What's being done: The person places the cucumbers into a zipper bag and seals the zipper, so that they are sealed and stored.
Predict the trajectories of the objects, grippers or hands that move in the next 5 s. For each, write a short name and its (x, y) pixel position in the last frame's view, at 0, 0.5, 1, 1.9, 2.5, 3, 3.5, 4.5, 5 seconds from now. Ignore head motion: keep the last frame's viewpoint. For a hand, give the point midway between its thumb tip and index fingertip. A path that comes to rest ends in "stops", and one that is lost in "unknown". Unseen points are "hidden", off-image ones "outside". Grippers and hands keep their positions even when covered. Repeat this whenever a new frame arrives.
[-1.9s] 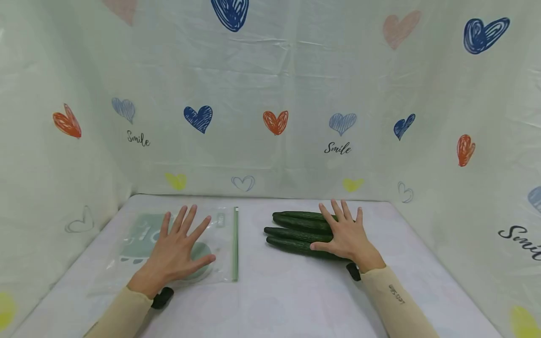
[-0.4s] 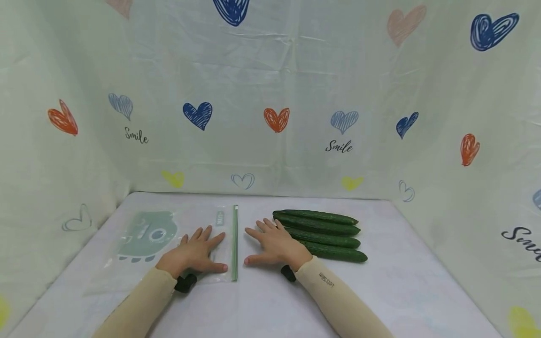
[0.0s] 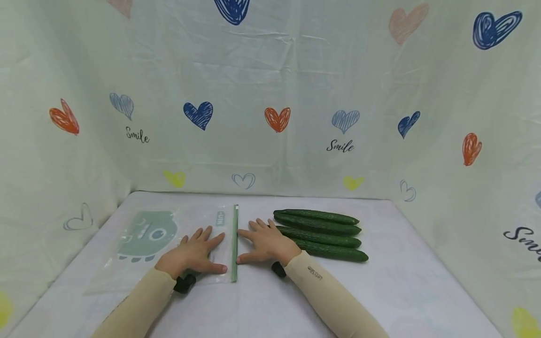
left hand: (220, 255) (220, 255) (215, 254) (218, 238) (220, 243) (221, 239) (218, 229) (219, 226) (220, 232)

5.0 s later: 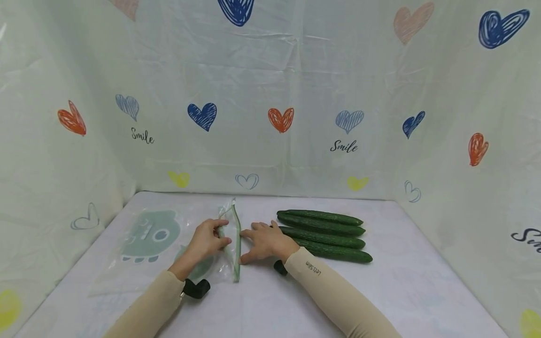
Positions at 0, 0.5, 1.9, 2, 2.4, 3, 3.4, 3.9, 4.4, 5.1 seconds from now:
clear zipper bag with green print: (171, 243) (170, 244) (164, 254) stops
long green cucumber: (322, 251) (322, 251) (322, 251) (322, 251) (322, 251) (322, 251) (321, 250) (321, 251) (307, 253) (277, 267)
right hand: (236, 249) (236, 249) (245, 249) (251, 248) (285, 250) (301, 254) (302, 256) (304, 253) (291, 256) (257, 272)

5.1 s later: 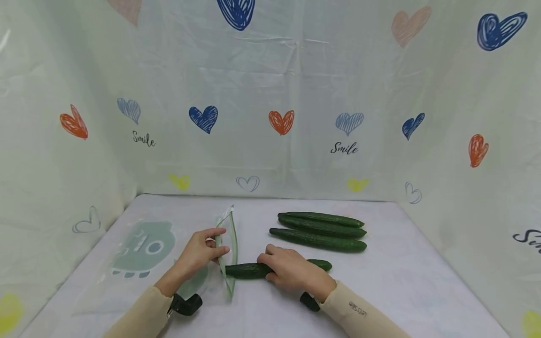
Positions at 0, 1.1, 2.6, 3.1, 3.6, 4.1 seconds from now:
long green cucumber: (278, 269) (253, 275) (212, 276) (214, 277) (207, 274) (185, 268)
right hand: (258, 275) (267, 279) (239, 281) (255, 280) (245, 275) (224, 271)

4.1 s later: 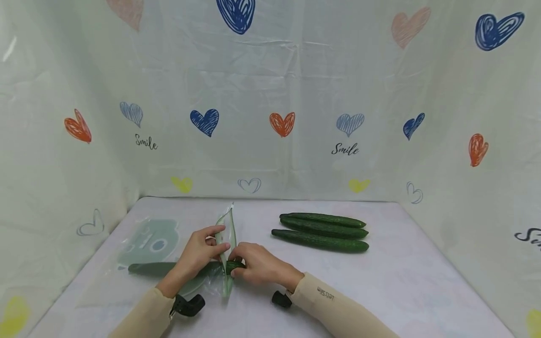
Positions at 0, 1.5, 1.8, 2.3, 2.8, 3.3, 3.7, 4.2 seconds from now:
long green cucumber: (188, 269) (166, 271) stops
right hand: (226, 272) (220, 269) (219, 269) (219, 269) (269, 252) (309, 242) (316, 244) (317, 247)

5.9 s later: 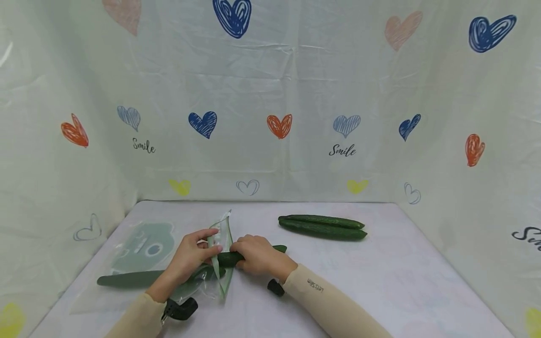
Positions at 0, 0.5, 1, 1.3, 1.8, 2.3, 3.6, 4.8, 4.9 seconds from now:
long green cucumber: (234, 259) (232, 258) (232, 259) (231, 258) (201, 260) (193, 260) (188, 262) (177, 262) (176, 261)
right hand: (230, 262) (249, 259) (263, 258) (260, 259) (232, 261) (226, 264) (229, 267) (226, 263) (227, 263)

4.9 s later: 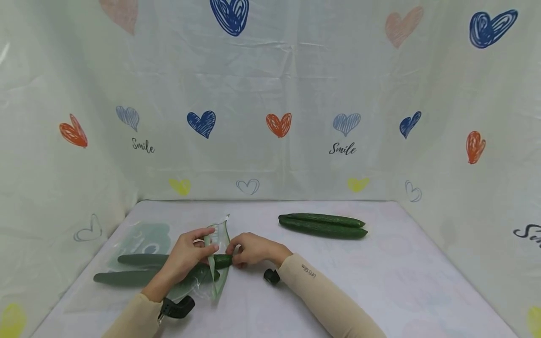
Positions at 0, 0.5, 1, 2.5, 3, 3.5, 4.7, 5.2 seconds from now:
long green cucumber: (176, 261) (167, 262) (162, 263) stops
long green cucumber: (323, 228) (323, 228) (323, 228) (323, 228) (322, 229) (323, 231) (290, 240) (254, 246)
right hand: (227, 262) (217, 263) (213, 261) (289, 236) (315, 230) (321, 233) (289, 244) (253, 249)

